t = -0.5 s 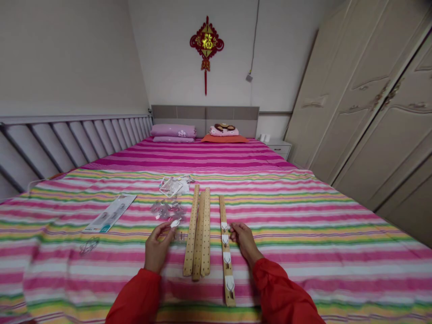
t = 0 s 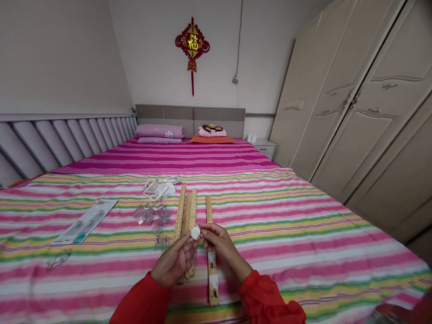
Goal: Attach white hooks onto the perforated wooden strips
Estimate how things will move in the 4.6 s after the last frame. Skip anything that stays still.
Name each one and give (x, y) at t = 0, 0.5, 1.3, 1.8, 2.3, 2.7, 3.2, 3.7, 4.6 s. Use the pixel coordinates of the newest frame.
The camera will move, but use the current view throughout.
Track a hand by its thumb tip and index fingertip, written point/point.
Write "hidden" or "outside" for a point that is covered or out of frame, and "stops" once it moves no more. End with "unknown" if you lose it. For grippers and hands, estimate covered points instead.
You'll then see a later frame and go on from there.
white hook: (195, 233) (205, 234) (210, 228) (211, 221) (210, 222) (207, 223) (207, 227) (210, 216) (210, 215)
left hand: (191, 233)/(193, 234) (204, 232)/(205, 236) (210, 223)/(211, 232) (212, 219)/(211, 220) (212, 222)/(209, 221) (208, 223)/(205, 224) (206, 227)/(205, 230) (211, 214)/(208, 215) (210, 215)/(207, 213)
right hand: (201, 231)/(198, 227) (209, 234)/(205, 231) (213, 224)/(213, 226) (212, 216)/(212, 217) (212, 218)/(210, 218) (210, 230)/(208, 219) (209, 227)/(207, 221) (212, 214)/(212, 216) (211, 212)/(215, 215)

